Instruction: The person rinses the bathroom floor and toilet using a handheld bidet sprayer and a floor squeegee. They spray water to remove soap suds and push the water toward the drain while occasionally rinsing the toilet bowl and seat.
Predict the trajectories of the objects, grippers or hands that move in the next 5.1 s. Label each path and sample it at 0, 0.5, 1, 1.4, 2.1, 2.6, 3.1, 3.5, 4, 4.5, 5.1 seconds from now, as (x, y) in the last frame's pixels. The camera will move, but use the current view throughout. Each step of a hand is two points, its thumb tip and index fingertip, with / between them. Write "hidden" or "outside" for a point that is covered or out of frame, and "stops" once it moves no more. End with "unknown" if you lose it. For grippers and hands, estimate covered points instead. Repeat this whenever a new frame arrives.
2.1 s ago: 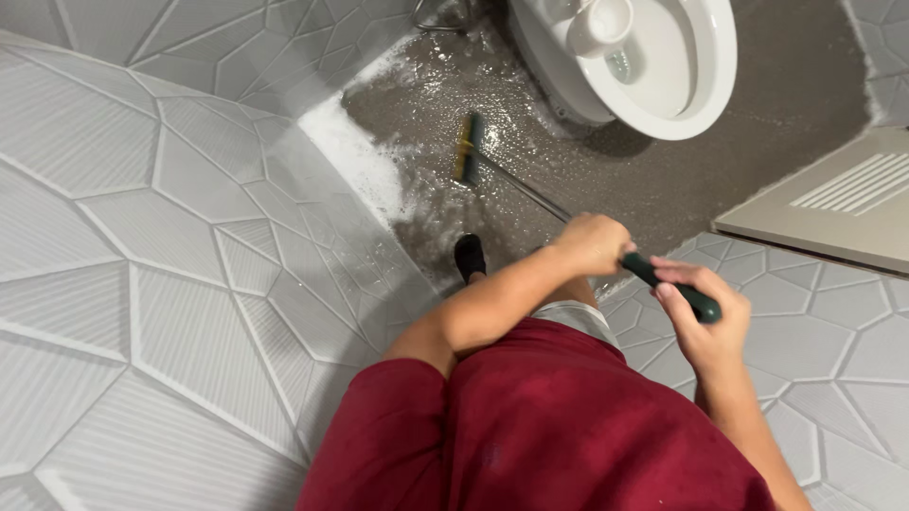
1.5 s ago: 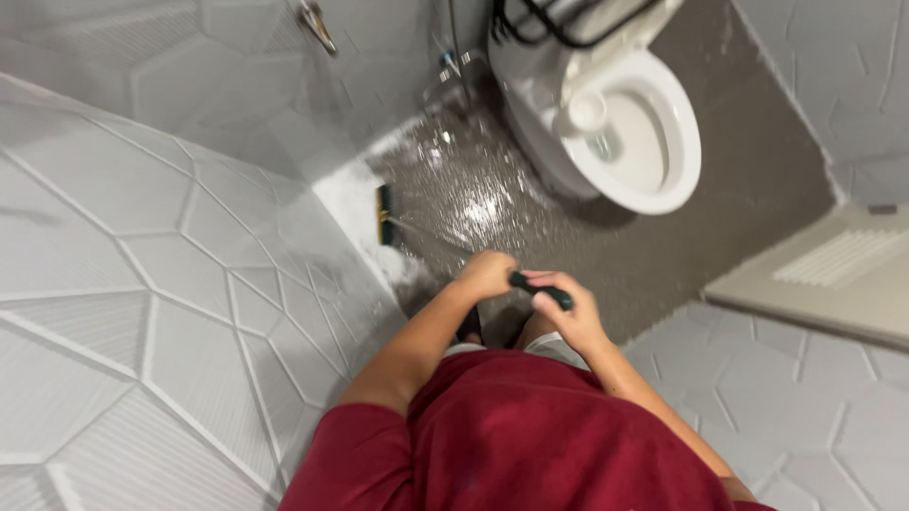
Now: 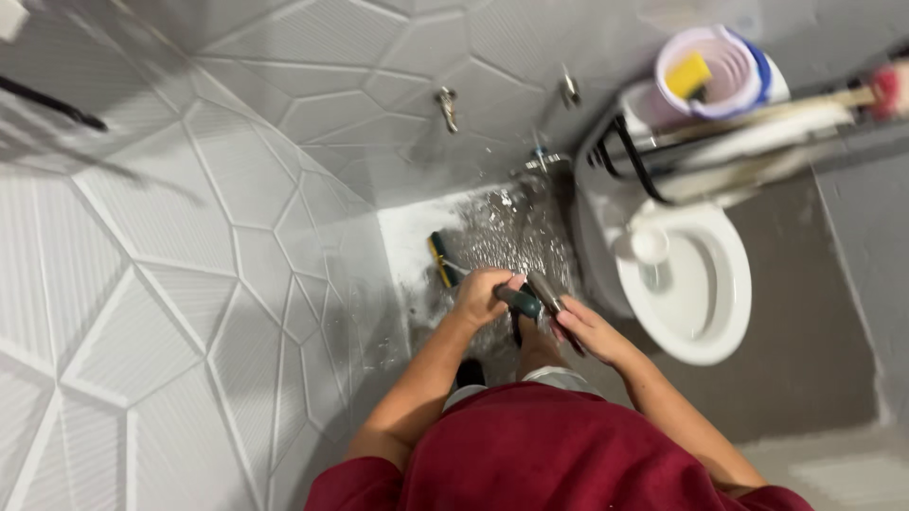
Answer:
green long-handled floor brush squeegee: (480, 282) (552, 360) (652, 399) (700, 400) (693, 389) (673, 392) (631, 395) (628, 396) (640, 390) (642, 382) (641, 371)
metal handheld bidet sprayer: (551, 304) (588, 435) (769, 474) (809, 432) (816, 416) (786, 493) (663, 492) (642, 495) (676, 497) outside (804, 472)
left hand: (521, 279)/(502, 292) (584, 366)/(564, 374) (703, 418)/(681, 417) (730, 410)/(698, 412) (725, 392)/(695, 391) (702, 406)/(674, 397) (652, 413)/(628, 401) (653, 414)/(627, 402) (662, 405)/(636, 395) (667, 399)/(640, 390) (667, 382)/(644, 379)
right hand: (561, 311)/(550, 315) (594, 451)/(584, 453) (755, 480)/(738, 464) (809, 446)/(789, 427) (809, 426)/(796, 424) (774, 495)/(761, 489) (655, 492)/(648, 485) (631, 495)/(624, 488) (665, 497)/(661, 488) outside/(737, 498) (811, 492)/(782, 455)

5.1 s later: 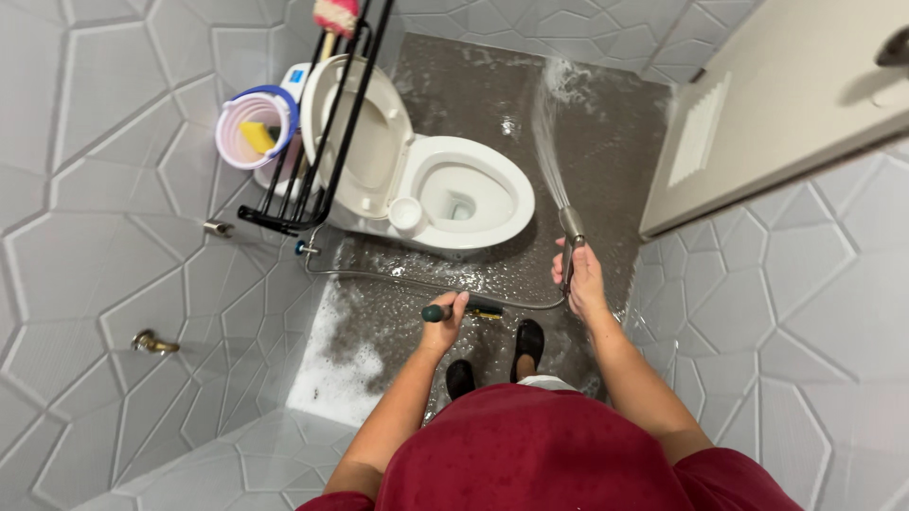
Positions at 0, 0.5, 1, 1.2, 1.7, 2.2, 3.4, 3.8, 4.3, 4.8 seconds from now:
green long-handled floor brush squeegee: (449, 309) (444, 313) (443, 313) (443, 314) (439, 317) (436, 323) (460, 411) (464, 420) (459, 410) (458, 404)
metal handheld bidet sprayer: (572, 238) (533, 181) (529, 200) (533, 203) (550, 218) (587, 274) (469, 312) (441, 332) (525, 307) (527, 319)
left hand: (466, 295)/(461, 308) (457, 297)/(457, 313) (456, 297)/(455, 314) (455, 297)/(455, 313) (450, 301)/(449, 318) (452, 308)/(448, 323) (472, 409)/(476, 425) (476, 418)/(481, 433) (466, 407)/(471, 422) (464, 396)/(467, 415)
right hand: (581, 247)/(560, 242) (548, 185)/(522, 190) (541, 203)/(519, 210) (544, 207)/(525, 211) (552, 225)/(540, 225) (590, 279)/(576, 279) (474, 317)/(475, 319) (447, 338)/(447, 336) (525, 312)/(526, 319) (529, 318)/(529, 330)

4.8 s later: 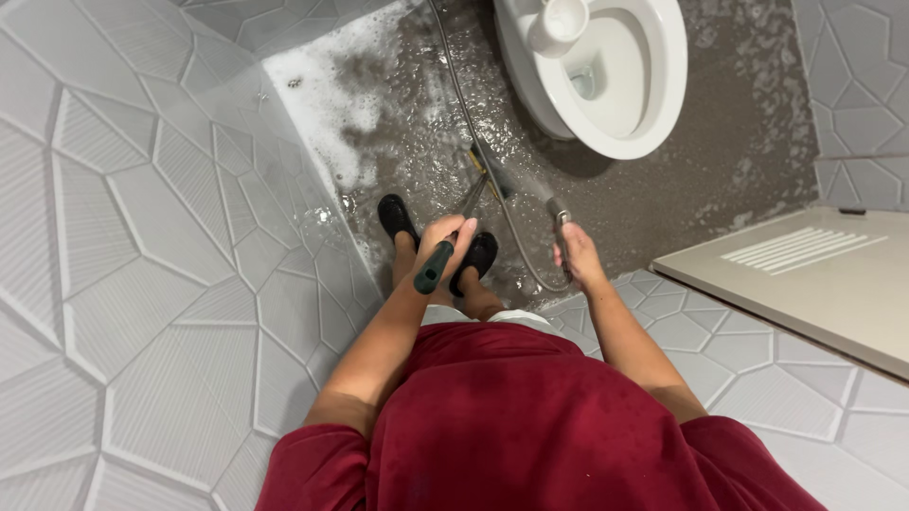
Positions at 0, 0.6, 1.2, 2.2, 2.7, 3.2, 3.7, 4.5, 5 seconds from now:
green long-handled floor brush squeegee: (462, 221) (434, 215) (435, 194) (638, 268) (739, 193) (824, 173) outside outside outside
metal handheld bidet sprayer: (561, 224) (509, 227) (540, 134) (666, 169) (745, 122) (765, 86) (814, 56) (843, 34) (871, 26)
left hand: (474, 222)/(459, 238) (441, 211)/(441, 225) (433, 175)/(442, 182) (644, 266)/(631, 265) (755, 184)/(744, 184) (832, 162)/(827, 161) outside outside outside
right hand: (565, 225)/(550, 233) (506, 226)/(518, 238) (532, 118)/(538, 147) (669, 163)/(673, 169) (753, 117)/(750, 117) (778, 78)/(774, 70) (820, 50)/(808, 50) (855, 25)/(836, 31) (883, 6)/(863, 23)

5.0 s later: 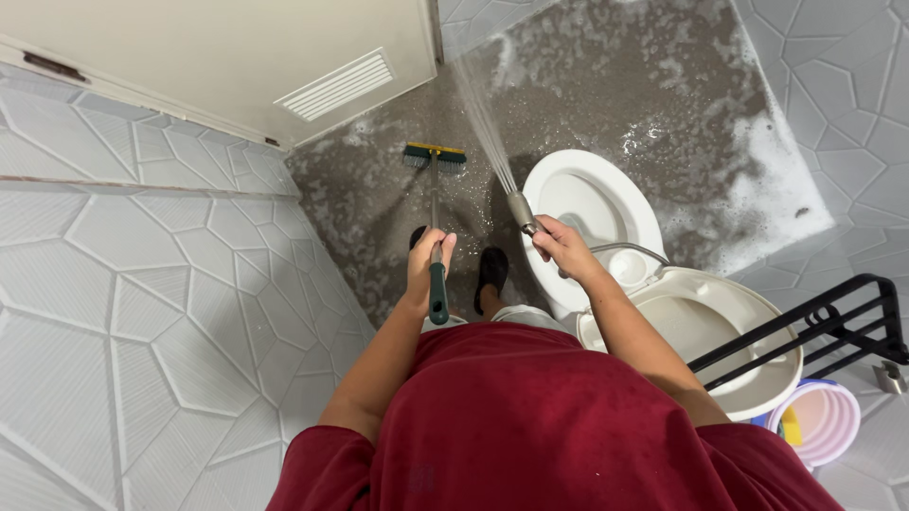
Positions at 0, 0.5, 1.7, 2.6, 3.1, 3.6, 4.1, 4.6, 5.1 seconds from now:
green long-handled floor brush squeegee: (435, 227) (431, 229) (504, 187) (519, 202) (513, 209) (527, 224) (518, 262) (565, 289) (555, 296)
metal handheld bidet sprayer: (527, 224) (511, 231) (534, 224) (548, 241) (539, 231) (548, 250) (535, 285) (568, 314) (563, 315)
white round plastic container: (625, 267) (625, 267) (625, 267) (576, 227) (576, 234) (608, 226) (610, 359) (747, 510) (738, 486)
left hand: (455, 237)/(449, 250) (451, 241)/(444, 251) (524, 221)/(544, 192) (532, 235)/(548, 222) (519, 226)/(537, 210) (531, 238)/(551, 230) (526, 273)/(542, 271) (557, 297)/(566, 290) (551, 294)/(568, 290)
right hand: (534, 236)/(526, 230) (515, 247)/(514, 227) (532, 241)/(537, 220) (573, 248)/(572, 249) (567, 251)/(567, 253) (589, 241)/(592, 242) (569, 369)/(577, 371) (709, 510)/outside (717, 503)/(734, 502)

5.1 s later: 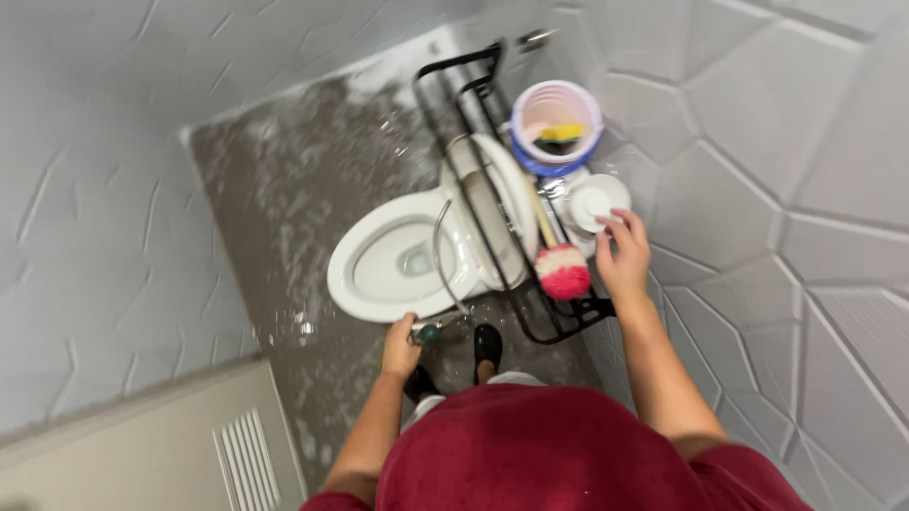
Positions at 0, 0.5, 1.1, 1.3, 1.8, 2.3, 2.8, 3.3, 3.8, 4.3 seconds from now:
green long-handled floor brush squeegee: (420, 332) (352, 409) (275, 427) (272, 426) (278, 400) (293, 380) (292, 390) (285, 392) (260, 381) (233, 308)
metal handheld bidet sprayer: (440, 325) (380, 380) (306, 372) (297, 372) (265, 328) (351, 234) (379, 231) (383, 242) (370, 251) (366, 207)
left hand: (418, 335)/(416, 319) (355, 399)/(354, 378) (281, 409)/(245, 393) (279, 406)/(267, 394) (285, 381)/(282, 373) (301, 364)/(298, 357) (299, 370)/(302, 364) (296, 373)/(292, 365) (273, 364)/(277, 355) (246, 297)/(245, 289)
right hand: (602, 234)/(599, 221) (402, 393)/(390, 373) (318, 379)/(330, 361) (309, 371)/(316, 354) (279, 335)/(289, 324) (355, 250)/(368, 249) (381, 244)/(389, 254) (388, 257)/(393, 267) (379, 266)/(383, 273) (362, 202)/(371, 210)

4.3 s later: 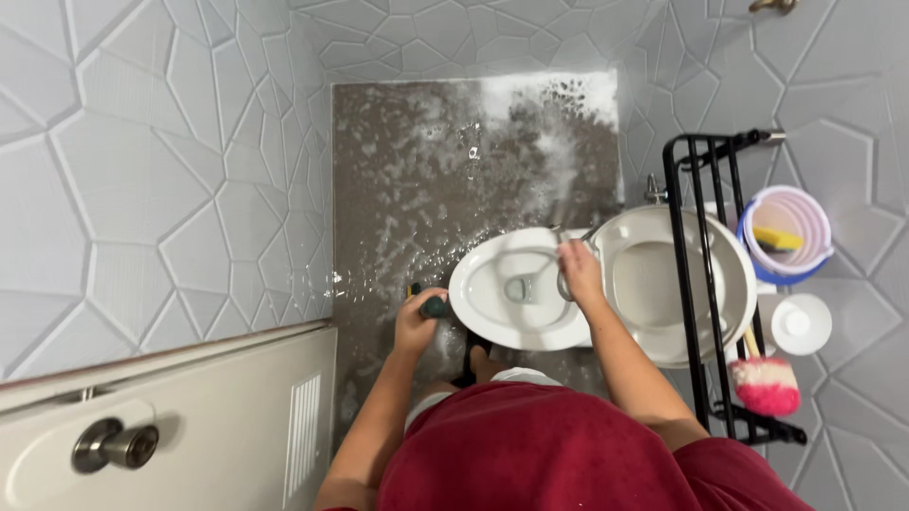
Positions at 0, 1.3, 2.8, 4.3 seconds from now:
green long-handled floor brush squeegee: (429, 304) (452, 221) (436, 266) (399, 288)
metal handheld bidet sprayer: (562, 246) (476, 261) (546, 216) (404, 263)
left hand: (445, 298)/(445, 290) (474, 223)/(467, 229) (459, 264)/(451, 276) (418, 292)/(416, 292)
right hand: (564, 240)/(563, 248) (480, 279)/(492, 269) (545, 235)/(545, 246) (420, 275)/(425, 271)

